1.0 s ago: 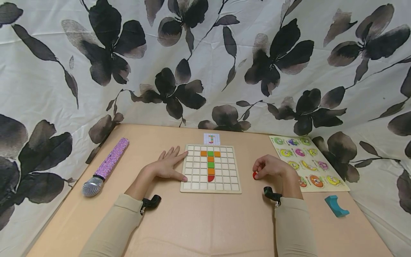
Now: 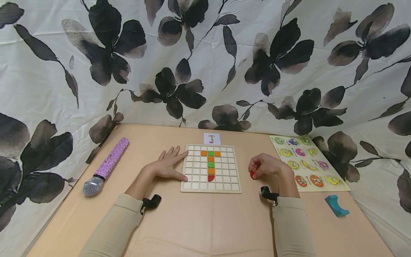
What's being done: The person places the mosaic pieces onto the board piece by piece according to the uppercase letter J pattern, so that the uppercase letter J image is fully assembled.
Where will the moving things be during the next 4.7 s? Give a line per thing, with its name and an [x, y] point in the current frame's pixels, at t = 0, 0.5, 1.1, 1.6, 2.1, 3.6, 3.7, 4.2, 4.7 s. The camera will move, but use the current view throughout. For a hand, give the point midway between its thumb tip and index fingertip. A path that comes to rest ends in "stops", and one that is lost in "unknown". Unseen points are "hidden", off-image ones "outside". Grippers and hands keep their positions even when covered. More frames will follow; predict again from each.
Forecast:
red mosaic piece: [252, 173] [248, 172] [241, 163] [232, 158] [224, 157] [207, 169] [206, 170] [205, 176] [205, 178]
right hand: [251, 175] [248, 173] [242, 163] [231, 157] [223, 156] [204, 167] [203, 168] [201, 174] [200, 177]

